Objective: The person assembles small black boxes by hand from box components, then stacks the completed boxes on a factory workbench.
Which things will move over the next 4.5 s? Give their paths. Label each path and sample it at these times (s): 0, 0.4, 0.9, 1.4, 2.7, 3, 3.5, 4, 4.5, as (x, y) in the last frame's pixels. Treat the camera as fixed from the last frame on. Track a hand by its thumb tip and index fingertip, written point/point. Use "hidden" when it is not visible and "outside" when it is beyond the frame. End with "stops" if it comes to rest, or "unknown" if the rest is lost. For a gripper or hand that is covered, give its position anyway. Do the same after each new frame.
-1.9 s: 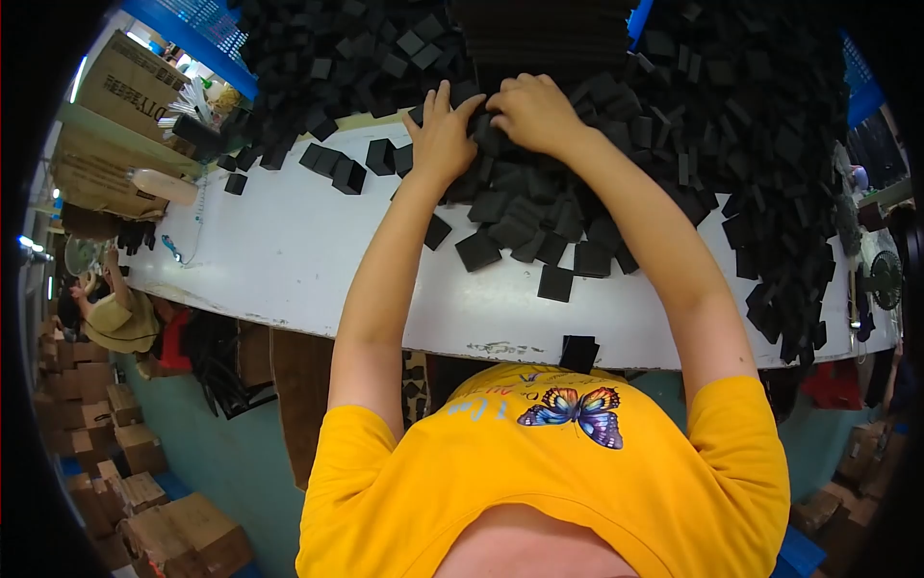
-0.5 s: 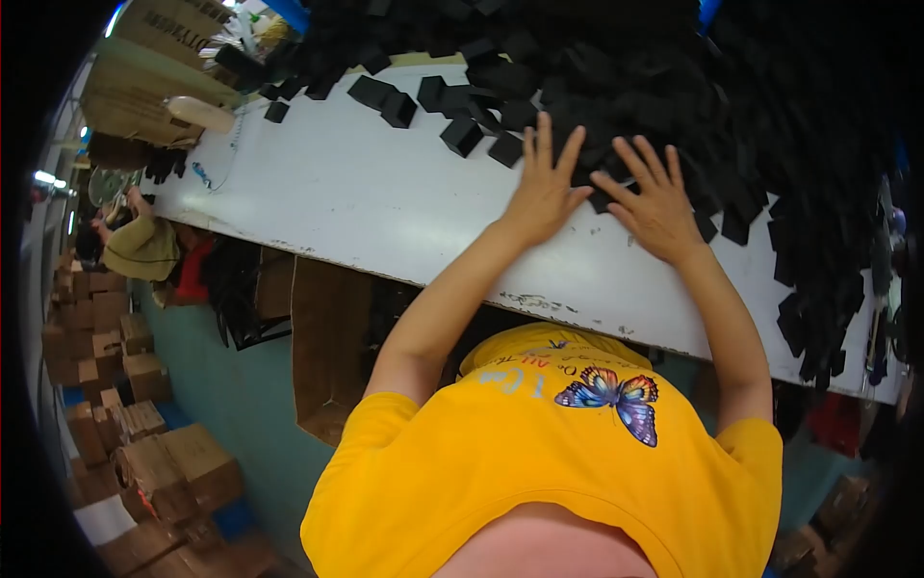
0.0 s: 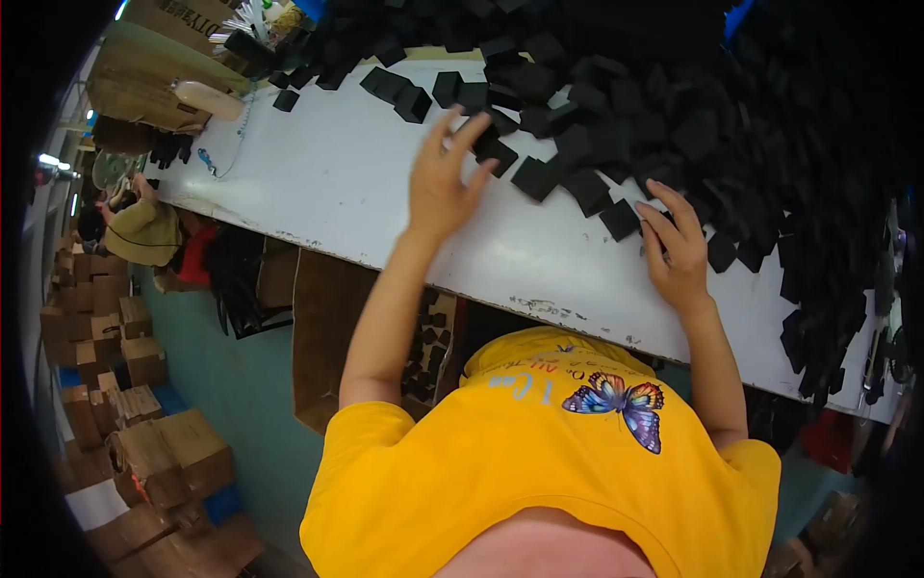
black box base: (481, 140) (432, 128) (585, 260) (609, 273) (620, 273) (611, 273) (609, 275) stops
black foam insert: (585, 189) (537, 175) (607, 215) (612, 253) (620, 270) (611, 273) hidden hidden hidden
black box lid: hidden hidden hidden (749, 262) (763, 266) (655, 285) (623, 273) (618, 277) (616, 277)
left hand: (485, 159)/(490, 117) (457, 142)/(435, 121) (586, 284)/(576, 226) (601, 293)/(604, 229) (608, 295)/(626, 280) (594, 293)/(607, 265) (604, 297)/(615, 235) (605, 299)/(626, 249) (596, 301)/(622, 265)
right hand: (649, 225)/(643, 209) (555, 203)/(546, 184) (625, 228)/(634, 229) (629, 257)/(626, 246) (779, 275)/(772, 246) (667, 283)/(664, 267) (620, 296)/(619, 260) (617, 305)/(613, 279) (610, 323)/(614, 279)

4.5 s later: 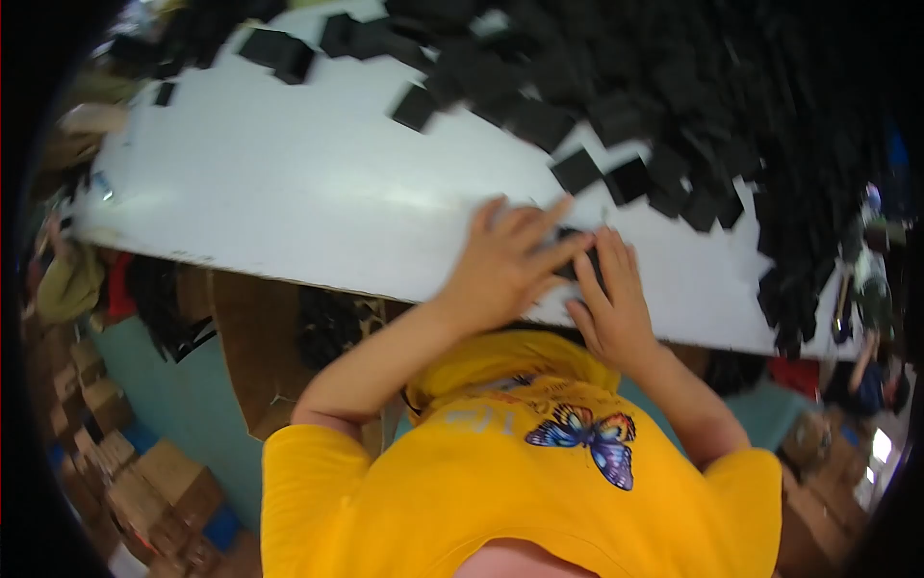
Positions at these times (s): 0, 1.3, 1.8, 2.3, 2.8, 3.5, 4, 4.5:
black box base: (293, 59) (575, 266) (586, 256) (581, 248) (587, 261) (576, 259) stops
black foam insert: hidden (603, 272) (597, 254) (590, 247) (592, 266) hidden hidden hidden
black box lid: hidden (741, 224) (741, 224) (741, 214) (624, 235) (588, 256) (597, 257) (597, 257)
black foam insert: hidden (627, 186) (627, 186) (627, 186) (627, 186) (627, 186) (626, 185) (672, 216)
left hand: (552, 283)/(585, 238) (579, 283)/(578, 195) (574, 287)/(586, 257) (578, 279)/(596, 268) (581, 281)/(579, 195) (575, 281)/(602, 227) (410, 143)/(399, 99) (292, 40)/(263, 26)
right hand: (571, 305)/(574, 254) (623, 316)/(627, 297) (605, 307)/(614, 280) (727, 239)/(732, 224) (623, 206)/(606, 205) (606, 230)/(596, 216) (629, 204)/(636, 178) (690, 246)/(697, 236)

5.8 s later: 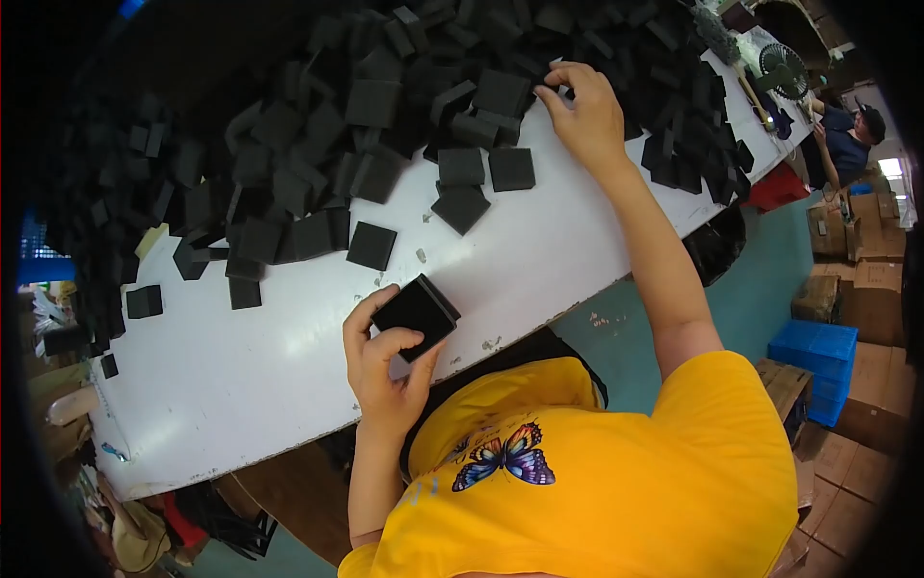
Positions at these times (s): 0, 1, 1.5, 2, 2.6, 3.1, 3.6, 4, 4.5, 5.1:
black box base: (416, 318) (402, 330) (401, 334) (408, 321) (408, 321) hidden hidden hidden hidden hidden
black box lid: (556, 84) (412, 316) (404, 327) (419, 312) (419, 312) hidden hidden hidden hidden hidden
black box base: (192, 257) (192, 257) (192, 257) (192, 257) (165, 300) (419, 318) (425, 326) (422, 319) (419, 313) (434, 324)
black foam insert: hidden hidden hidden (297, 311) (371, 241) (378, 293) (411, 322) (420, 319) (415, 316) (425, 345)
black box lid: hidden hidden hidden hidden hidden hidden hidden hidden (558, 94) (398, 302)
left hand: (440, 338)/(410, 336) (436, 341)/(359, 285) (419, 349)/(415, 307) (357, 379)/(276, 335) (179, 290)/(138, 270) (439, 360)/(365, 332) (441, 355)/(409, 313) (436, 350)/(406, 321) (442, 343)/(339, 300) (436, 348)/(338, 294)
right hand: (545, 89)/(550, 73) (404, 306)/(375, 291) (411, 319)/(385, 287) (428, 249)/(394, 219) (392, 244)/(370, 227) (471, 225)/(441, 188) (415, 302)/(390, 288) (531, 80)/(534, 60) (561, 109)/(554, 84) (366, 282)/(367, 276)

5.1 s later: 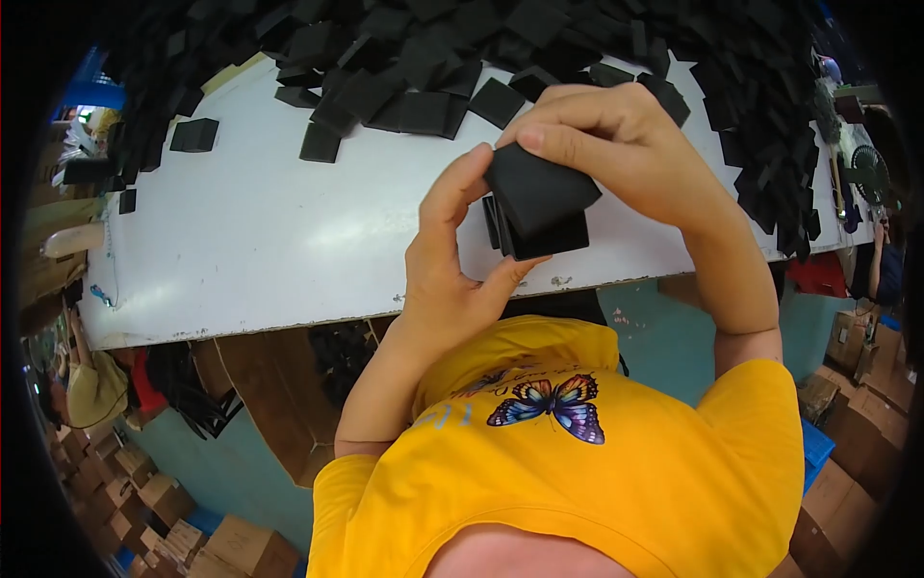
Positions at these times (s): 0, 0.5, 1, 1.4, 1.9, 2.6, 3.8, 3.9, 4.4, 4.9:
black box lid: (541, 185) (529, 220) (539, 205) (539, 205) (539, 205) hidden hidden hidden hidden hidden
black box base: (195, 136) (195, 136) (195, 136) (199, 132) (190, 140) (570, 220) (545, 216) (543, 215) (547, 214) (552, 216)
black foam insert: hidden hidden hidden hidden (584, 129) (565, 203) (544, 215) (540, 213) (544, 212) (552, 214)
black box lid: hidden hidden hidden hidden hidden hidden (713, 77) (706, 114) (701, 171) (670, 147)
left hand: (538, 254)/(480, 152) (517, 252)/(532, 179) (508, 289)/(456, 168) (215, 136)/(191, 122) (194, 145)/(174, 133) (558, 266)/(505, 134) (547, 263)/(499, 157) (551, 266)/(499, 159) (553, 266)/(497, 149) (556, 263)/(490, 140)
right hand: (525, 149)/(514, 149) (546, 184)/(535, 159) (635, 158)/(561, 91) (600, 159)/(607, 129) (588, 147)/(608, 125) (601, 195)/(594, 181) (701, 93)/(705, 76) (716, 113)/(709, 94) (697, 185)/(713, 147) (701, 195)/(671, 114)

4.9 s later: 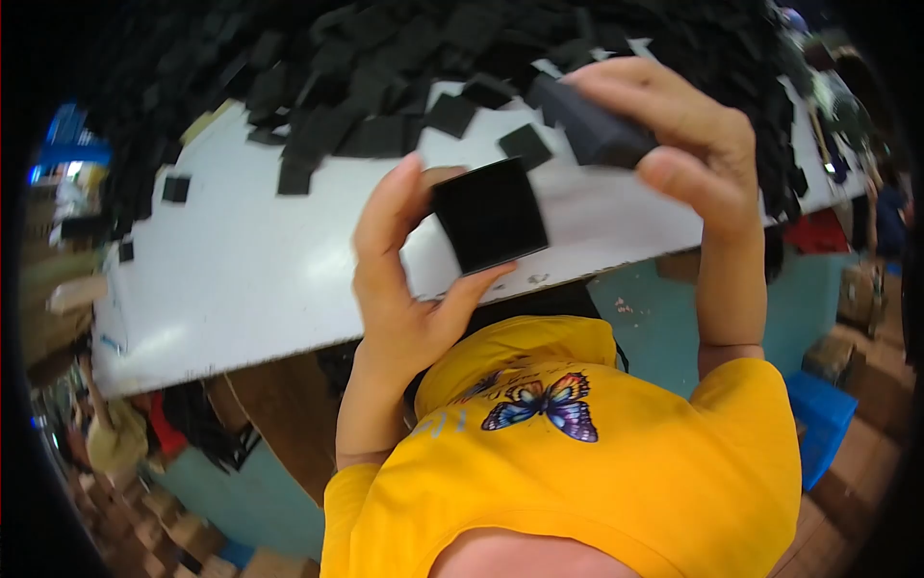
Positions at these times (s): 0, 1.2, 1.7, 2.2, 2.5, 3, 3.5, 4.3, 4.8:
black box base: (489, 215) (339, 239) (355, 221) (477, 252) (309, 381) hidden hidden hidden hidden
black box lid: (595, 124) (497, 209) (492, 205) (556, 192) (365, 314) hidden hidden hidden hidden
black box base: (176, 188) (176, 188) (176, 188) (176, 188) (176, 188) (176, 188) (167, 221) (498, 228) (498, 230)
black foam insert: hidden (522, 145) (522, 145) (522, 145) (522, 145) (522, 145) (525, 148) (502, 218) (496, 229)
left hand: (510, 261)/(412, 156) (465, 254)/(471, 151) (498, 248)/(475, 182) (521, 273)/(476, 207) (359, 375)/(281, 357) (179, 255)/(151, 254) (164, 209)/(152, 200) (504, 253)/(477, 196) (501, 256)/(490, 210)
right hand: (637, 166)/(591, 91) (538, 262)/(485, 224) (526, 255)/(480, 214) (527, 271)/(518, 247) (401, 332)/(358, 302) (335, 316)/(312, 299) (524, 173)/(529, 140) (504, 206)/(496, 200) (517, 212)/(515, 197)

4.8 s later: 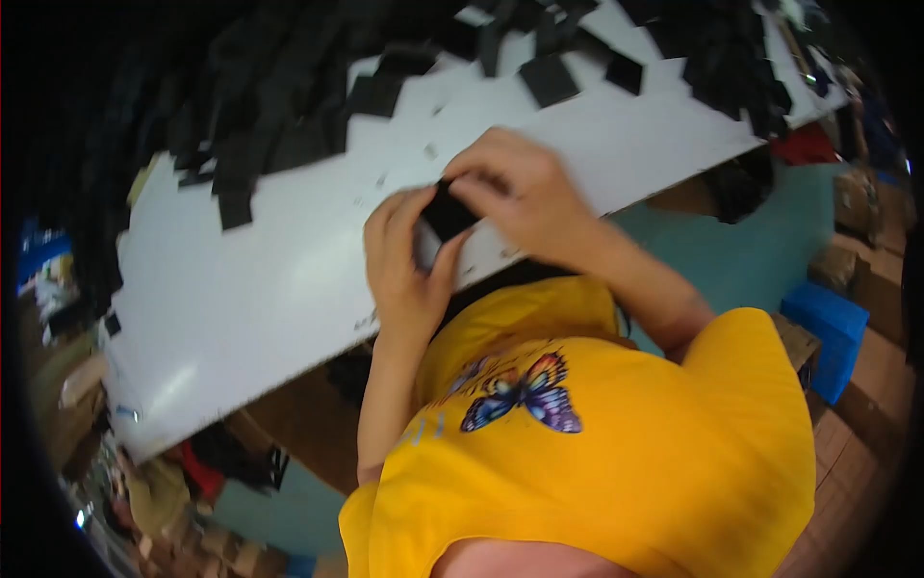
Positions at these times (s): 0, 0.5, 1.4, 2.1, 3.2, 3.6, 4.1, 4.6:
black box base: (449, 212) (449, 246) (441, 209) (440, 211) (426, 235) (415, 224) (422, 217) (422, 217)
black foam insert: (450, 208) (462, 248) (437, 211) (438, 210) hidden hidden hidden hidden
black box lid: hidden hidden hidden outside (431, 226) (419, 215) stops
black box base: hidden hidden hidden hidden hidden hidden (187, 148) (276, 230)
left hand: (461, 238)/(433, 195) (466, 271)/(431, 231) (452, 238)/(433, 210) (454, 242)/(404, 196) (447, 250)/(419, 181) (449, 248)/(408, 181) (185, 145)/(173, 134) (325, 245)/(213, 231)
right hand: (465, 189)/(458, 172) (487, 205)/(469, 195) (478, 183)/(478, 174) (561, 8)/outside (436, 197)/(424, 178) (426, 188)/(411, 159) (486, 106)/(473, 85) (420, 60)/(418, 34)

